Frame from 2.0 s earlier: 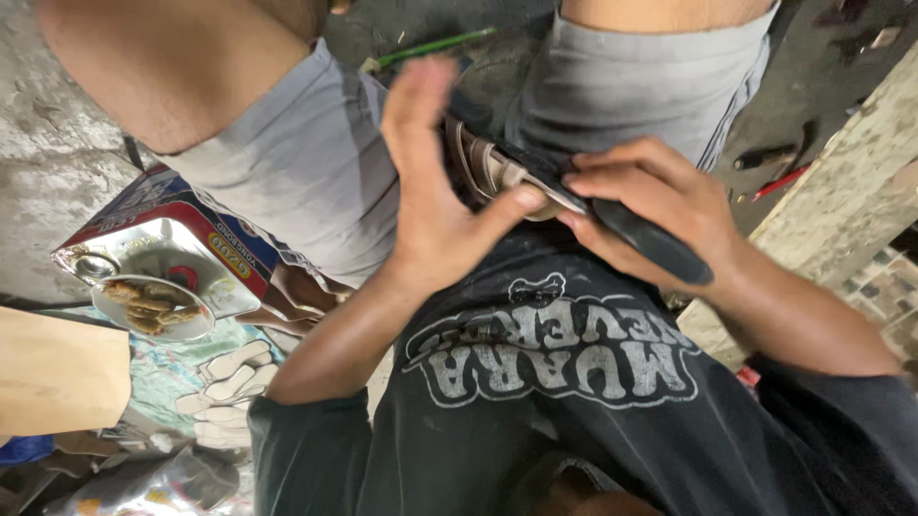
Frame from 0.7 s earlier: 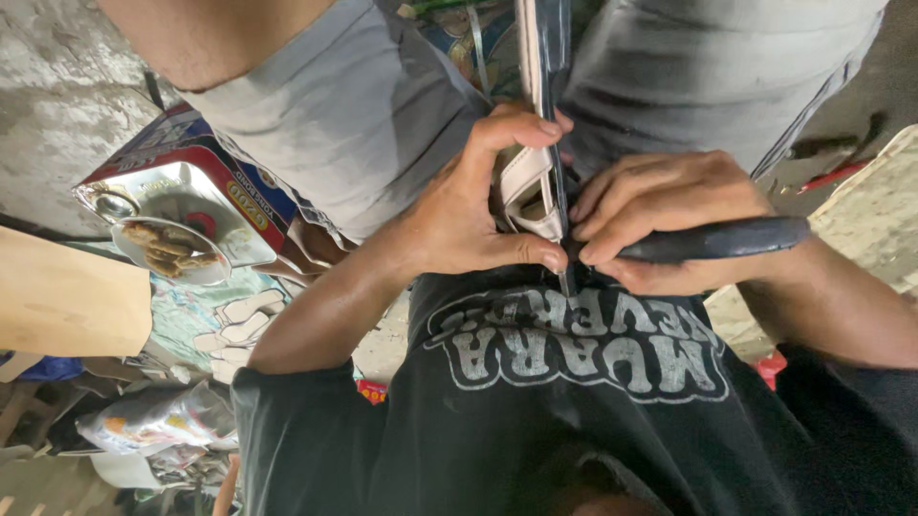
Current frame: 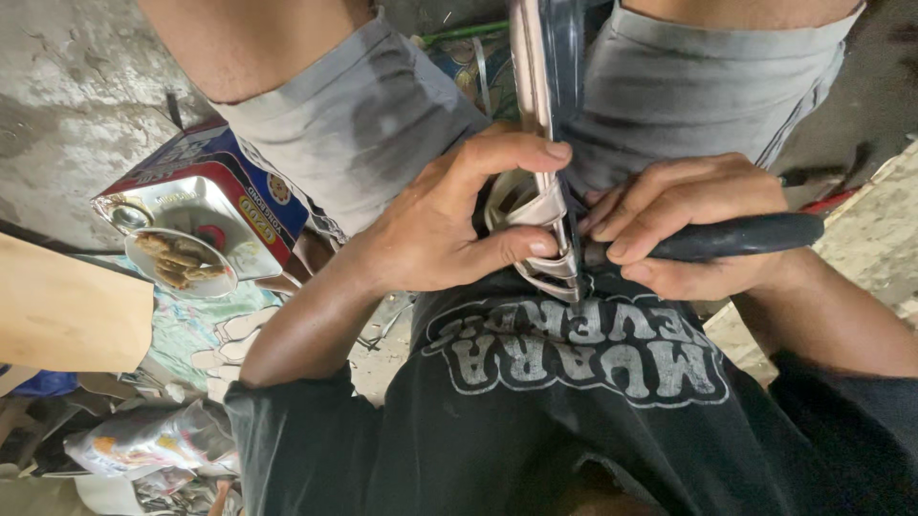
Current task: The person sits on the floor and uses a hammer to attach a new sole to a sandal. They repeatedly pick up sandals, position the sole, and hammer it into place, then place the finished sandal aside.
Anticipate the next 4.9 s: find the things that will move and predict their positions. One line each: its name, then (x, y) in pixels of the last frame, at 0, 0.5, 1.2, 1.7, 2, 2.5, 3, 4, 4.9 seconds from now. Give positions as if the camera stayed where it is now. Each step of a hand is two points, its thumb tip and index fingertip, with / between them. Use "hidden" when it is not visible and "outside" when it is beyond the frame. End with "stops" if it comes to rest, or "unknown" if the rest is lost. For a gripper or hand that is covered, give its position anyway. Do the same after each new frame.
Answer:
black-handled hammer: (706, 241) (723, 241) (721, 228) (744, 242) (712, 232) (732, 241) (759, 254) (759, 254) (646, 225)
pale pink strappy sandal with black sole: (548, 151) (555, 160) (557, 177) (567, 196) (534, 212) (626, 122) outside outside outside
left hand: (547, 253)/(542, 158) (558, 274)/(572, 164) (543, 234)/(533, 81) (563, 235)/(557, 84) (541, 224)/(499, 5) (618, 93)/outside (646, 56)/outside outside (622, 194)/(607, 153)
right hand: (621, 272)/(621, 253) (619, 287)/(614, 269) (630, 249)/(633, 228) (628, 255)/(625, 234) (676, 217)/(675, 166) (689, 310)/(745, 213) outside outside (649, 255)/(668, 234)

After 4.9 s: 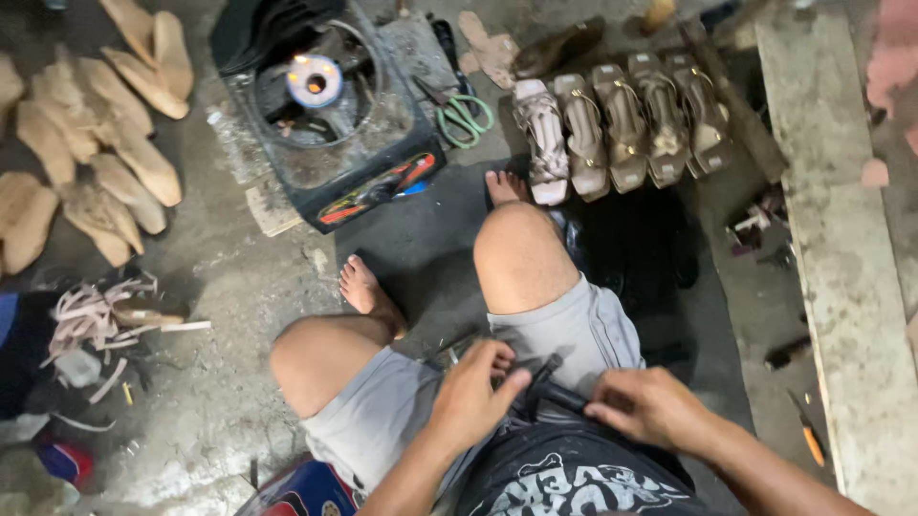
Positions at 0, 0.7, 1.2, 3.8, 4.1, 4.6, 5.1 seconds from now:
black-handled hammer: (561, 396) (581, 429) (581, 429) (581, 429) (581, 429) hidden hidden
stack of black soles: hidden (627, 382) hidden (377, 218) (368, 220) (337, 212) (337, 212)
black rubber sole: hidden hidden hidden hidden hidden (326, 178) (318, 158)
left hand: (528, 379)/(512, 361) (383, 349)/(372, 339) (393, 329)/(384, 327) (355, 230)/(320, 221) (352, 227)/(317, 217) (307, 195)/(277, 192) (302, 200)/(237, 165)
right hand: (588, 421)/(594, 402) (616, 387)/(623, 406) (625, 372)/(590, 380) (407, 197)/(422, 188) (403, 205)/(414, 191) (361, 182)/(361, 146) (378, 170)/(364, 112)

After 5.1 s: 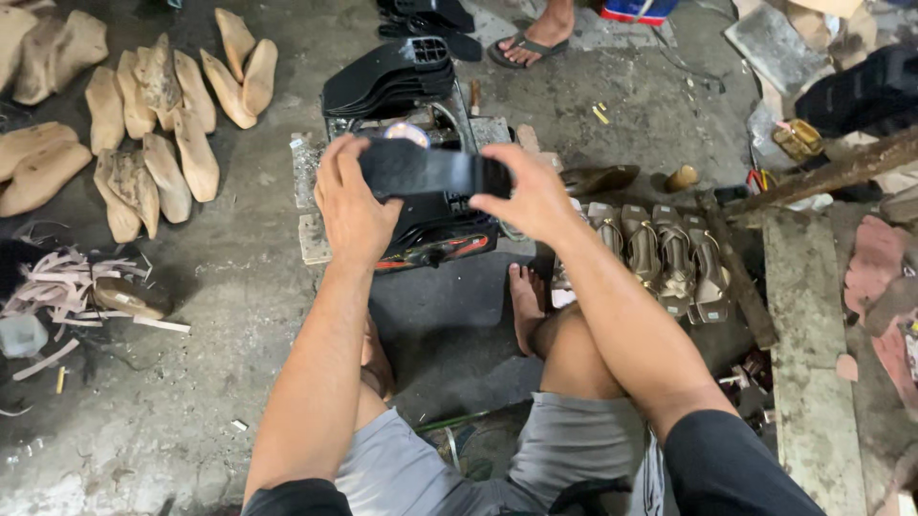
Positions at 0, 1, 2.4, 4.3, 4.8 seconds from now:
black rubber sole: (430, 171) (433, 147) (438, 176) (587, 383) (602, 406)
left hand: (396, 202)/(363, 149) (429, 251)/(394, 181) (414, 230)/(392, 207) (483, 354)/(485, 364) (477, 340)/(476, 330)
right hand: (476, 200)/(486, 150) (488, 170)/(495, 127) (503, 181)/(496, 130) (832, 472)/(808, 463) (851, 369)/(836, 365)

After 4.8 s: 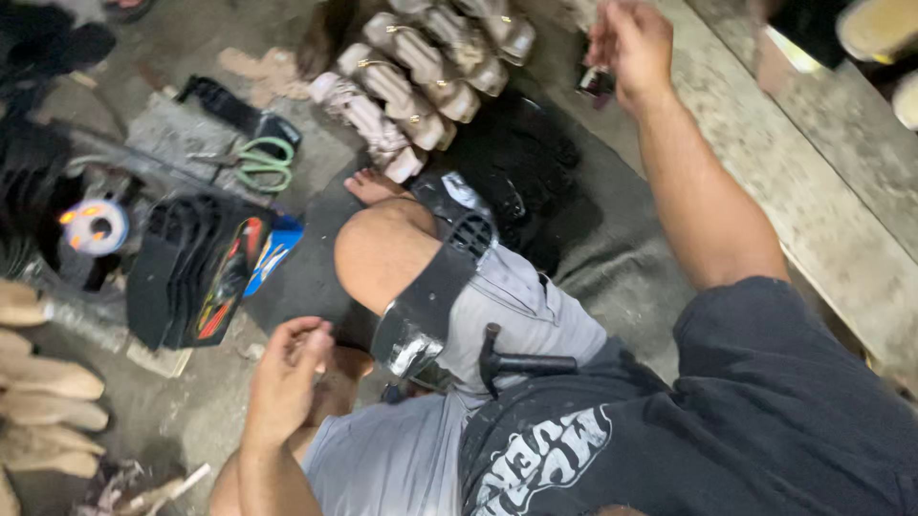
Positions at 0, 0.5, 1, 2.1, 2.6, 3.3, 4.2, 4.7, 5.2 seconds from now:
black rubber sole: (435, 294) (435, 294) (435, 294) (435, 294) (435, 294) (435, 294) (505, 225) (475, 333) (383, 416)
pale pink sandal upper with tan underside: hidden hidden (339, 104) hidden hidden (248, 254) (384, 376) (361, 390) (305, 477)
left hand: (319, 339)/(319, 325) (288, 371)/(285, 359) (279, 269)/(169, 251) (271, 275)/(241, 271) (283, 277)/(254, 272) (116, 344)/(115, 312) (341, 362)/(326, 333) (314, 394)/(320, 344) outside/(303, 387)
right hand: (616, 4)/(605, 12) outside (363, 141)/(349, 122) unknown

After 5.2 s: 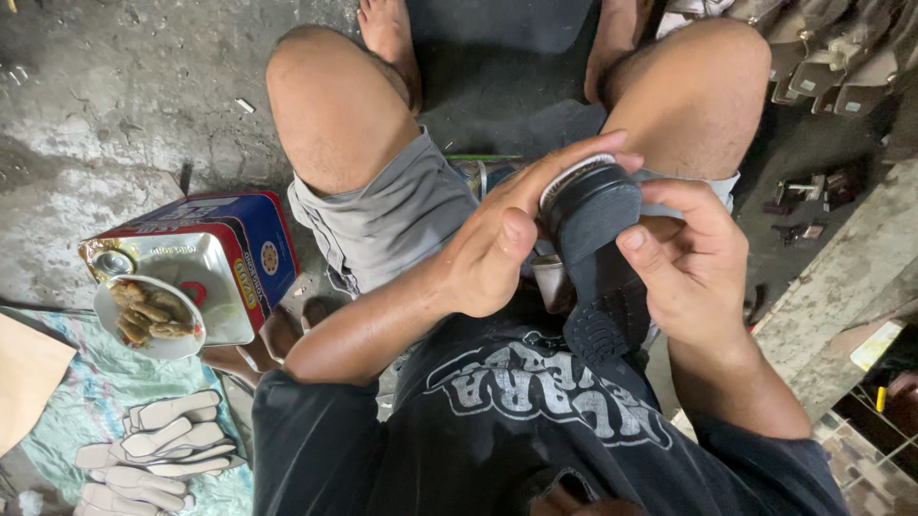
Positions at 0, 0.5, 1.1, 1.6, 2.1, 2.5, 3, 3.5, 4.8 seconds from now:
black rubber sole: (600, 261) (597, 269) (596, 273) (651, 209) (626, 212) (617, 208) (618, 218) (600, 207) (597, 189)
pale pink sandal upper with tan underside: (548, 244) (548, 222) (573, 199) (656, 157) (613, 177) (616, 174) (626, 174) (634, 151) (609, 201)
left hand: (512, 229)/(605, 142) (604, 248)/(607, 158) (602, 238)/(603, 161) (535, 263)/(522, 181) (576, 253)/(565, 248) (586, 234)/(569, 158) (601, 216)/(604, 161) (596, 171)/(608, 144) (651, 229)/(674, 187)
right hand: (629, 234)/(641, 201) (621, 250)/(631, 210) (616, 273)/(632, 206) (727, 192)/(754, 179) (671, 183)/(700, 146) (690, 175)/(707, 160) (674, 189)/(693, 171) (668, 184)/(686, 170) (658, 231)/(691, 194)

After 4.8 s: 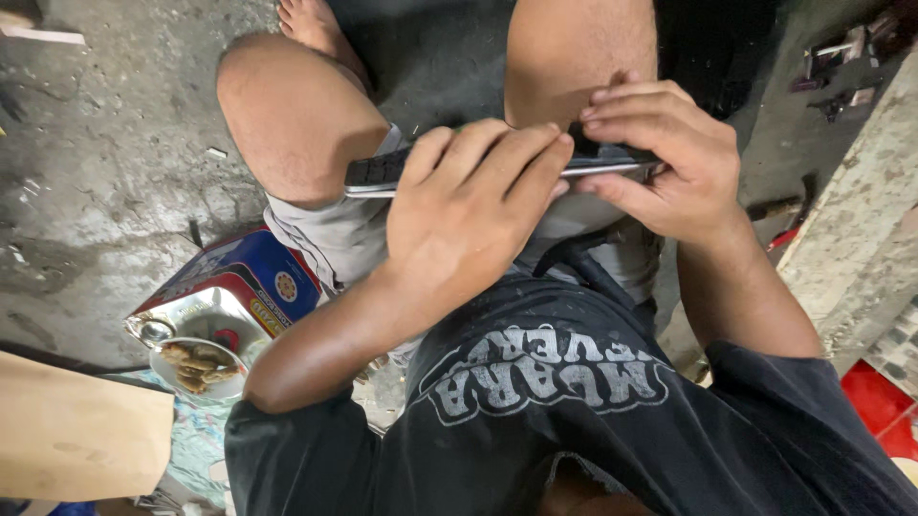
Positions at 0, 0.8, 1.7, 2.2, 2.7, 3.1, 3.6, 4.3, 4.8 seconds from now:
black rubber sole: (502, 158) (539, 159) (789, 232) (690, 245) (538, 242) (505, 209) (497, 180) (508, 173) (517, 168)
pale pink sandal upper with tan underside: (502, 175) (541, 177) (788, 327) (657, 321) (555, 316) (508, 239) (490, 207) (522, 234) (526, 207)
left hand: (546, 195)/(550, 144) (555, 185)/(553, 158) (771, 352)/(828, 284) (677, 377)/(663, 296) (524, 351)/(477, 279) (484, 269)/(444, 223) (497, 223)/(456, 208) (494, 248)/(482, 227) (470, 276)/(460, 215)
right hand: (577, 183)/(598, 131) (610, 183)/(616, 138) (867, 376)/outside (730, 378)/(753, 293) (554, 345)/(529, 264) (514, 247)/(511, 188) (490, 202)/(502, 177) (501, 245)/(515, 228) (525, 207)/(519, 189)

